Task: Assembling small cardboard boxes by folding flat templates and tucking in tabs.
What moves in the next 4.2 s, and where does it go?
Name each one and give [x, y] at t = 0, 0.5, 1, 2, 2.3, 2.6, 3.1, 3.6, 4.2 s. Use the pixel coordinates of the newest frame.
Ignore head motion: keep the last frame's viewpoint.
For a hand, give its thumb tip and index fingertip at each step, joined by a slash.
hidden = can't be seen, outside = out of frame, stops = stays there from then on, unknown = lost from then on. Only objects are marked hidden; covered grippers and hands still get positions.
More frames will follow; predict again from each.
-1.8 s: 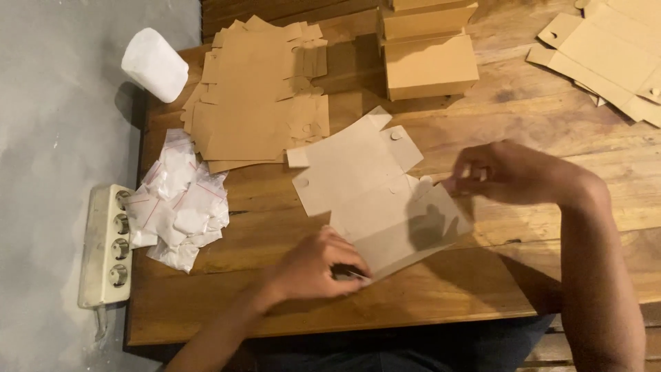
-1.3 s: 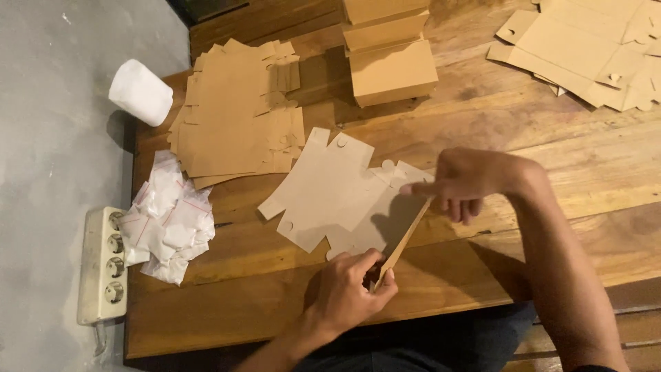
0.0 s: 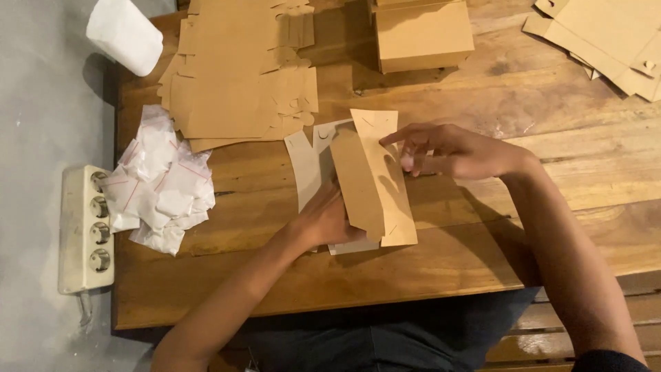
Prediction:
die-cut cardboard box template: [364, 181] [358, 178] [365, 179] [368, 198] stops
left hand: [372, 225]/[378, 191] [363, 225]/[352, 145] [377, 214]/[368, 143] [386, 242]/[393, 178] stops
right hand: [400, 165]/[403, 172] [404, 203]/[390, 168] [407, 205]/[398, 167] [407, 167]/[423, 137] [401, 185]/[414, 128] [399, 205]/[418, 143] [396, 236]/[401, 144] [406, 169]/[416, 124] [399, 192]/[415, 134]

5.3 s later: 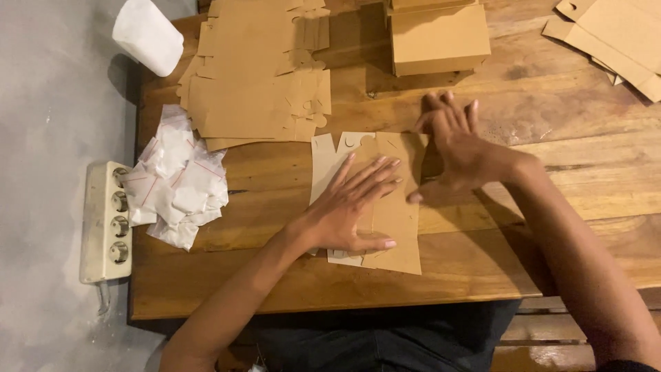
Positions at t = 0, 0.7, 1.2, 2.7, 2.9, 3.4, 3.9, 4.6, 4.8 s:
right hand: [410, 211]/[420, 126] [408, 190]/[422, 117] [395, 235]/[400, 140] [402, 203]/[410, 121] [391, 229]/[395, 125] [397, 252]/[388, 135] [415, 163]/[409, 108] [403, 223]/[401, 114] [395, 243]/[391, 126]

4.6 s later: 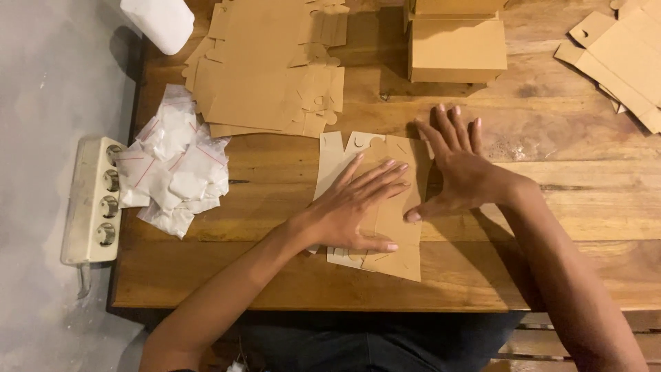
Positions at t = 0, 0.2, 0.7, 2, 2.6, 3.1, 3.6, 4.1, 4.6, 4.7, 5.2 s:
die-cut cardboard box template: [380, 208] [383, 209] [374, 205] [379, 207] [389, 203] [389, 198] [388, 196] [373, 196] [366, 190] [366, 189] [404, 193]
left hand: [398, 255]/[409, 188] [401, 255]/[409, 189] [375, 206]/[376, 139] [373, 167]/[373, 157] [408, 241]/[419, 197] [408, 248]/[422, 194] [367, 179]/[365, 142] [307, 201]/[280, 163] [296, 164]/[292, 127] [301, 148]/[291, 108] [368, 196]/[372, 182]
right hand: [405, 228]/[413, 119] [397, 248]/[402, 130] [412, 220]/[422, 111] [441, 170]/[439, 195] [472, 112]/[447, 131] [443, 161]/[417, 128] [481, 99]/[477, 74] [370, 212]/[359, 154] [376, 195]/[382, 162] [375, 194]/[371, 172] [440, 123]/[415, 108]

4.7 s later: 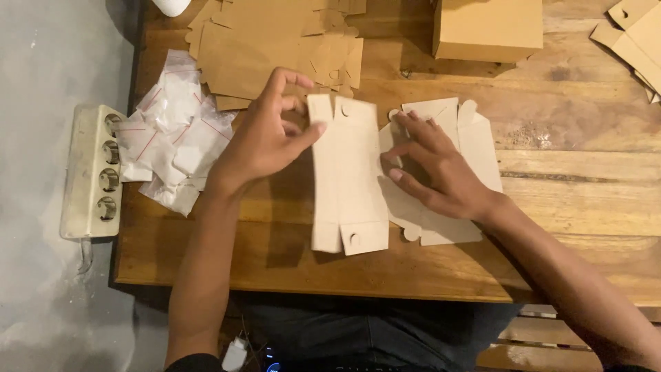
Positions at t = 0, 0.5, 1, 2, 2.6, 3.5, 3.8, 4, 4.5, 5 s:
die-cut cardboard box template: [384, 174] [422, 179] stops
left hand: [318, 127]/[309, 82] [385, 181]/[389, 166] [382, 145]/[380, 138] [377, 214]/[391, 128] [362, 137]/[374, 116] [375, 198]/[390, 126] [378, 219]/[392, 128] [379, 222]/[392, 129] [381, 196]/[390, 126] [376, 156]/[385, 118]
right hand: [392, 179]/[389, 156] [469, 106]/[441, 88] [395, 173]/[391, 119] stops

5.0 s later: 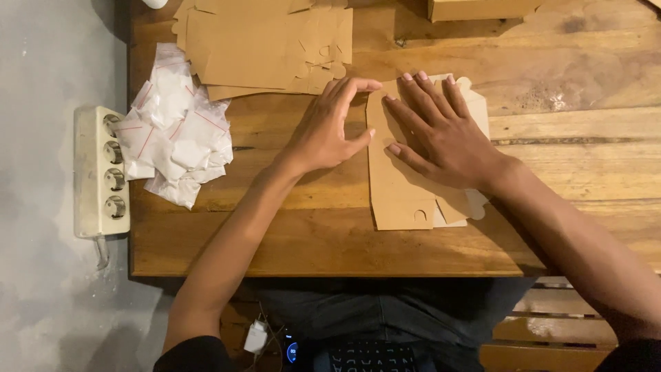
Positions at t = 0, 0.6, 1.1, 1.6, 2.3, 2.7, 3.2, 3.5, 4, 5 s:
die-cut cardboard box template: [420, 156] [421, 156] [420, 156] [422, 156] [432, 153] [431, 153] [424, 146] [387, 144] [383, 144] [377, 117]
left hand: [372, 132]/[378, 91] [372, 142]/[382, 97] [377, 192]/[386, 94] [375, 152]/[384, 93] [379, 116]/[385, 91] [439, 133]/[411, 74] [423, 141]/[407, 67] [305, 148]/[261, 73] [443, 230]/[464, 155] [444, 134]/[448, 135]
right hand: [393, 149]/[385, 95] [391, 149]/[383, 93] [392, 148]/[385, 95] [393, 148]/[388, 94] [475, 71]/[468, 57] [492, 118]/[506, 104] [496, 121]/[496, 102] [498, 123]/[497, 103] [491, 109]/[501, 100] [449, 140]/[451, 120]

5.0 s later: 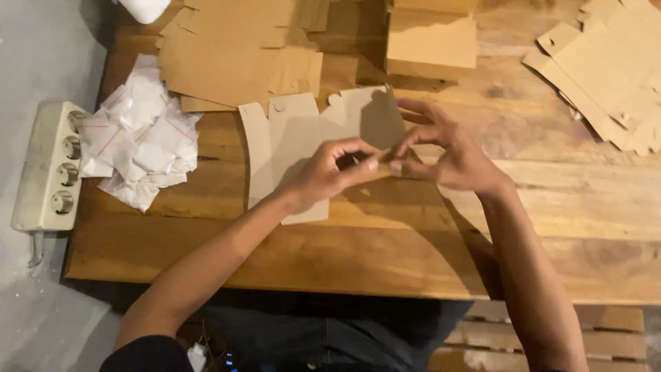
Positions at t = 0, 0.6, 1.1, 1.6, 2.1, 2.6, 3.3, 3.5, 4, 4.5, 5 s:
left hand: [383, 165]/[387, 166] [374, 161]/[382, 158] [376, 160]/[385, 161] [382, 166]/[380, 167] [343, 199]/[344, 170] [352, 180]/[345, 178] [354, 180]/[358, 137] [357, 184]/[352, 151] [346, 186]/[353, 155] [349, 185]/[343, 164] [349, 184]/[345, 171]
right hand: [390, 171]/[392, 155] [400, 165]/[399, 157] [394, 168]/[399, 163] [391, 173]/[389, 157] [388, 157]/[392, 154] [372, 169]/[378, 170] [366, 162]/[366, 171] [362, 171]/[361, 172] [360, 176]/[359, 174] [357, 178]/[362, 173] [356, 179]/[362, 174]

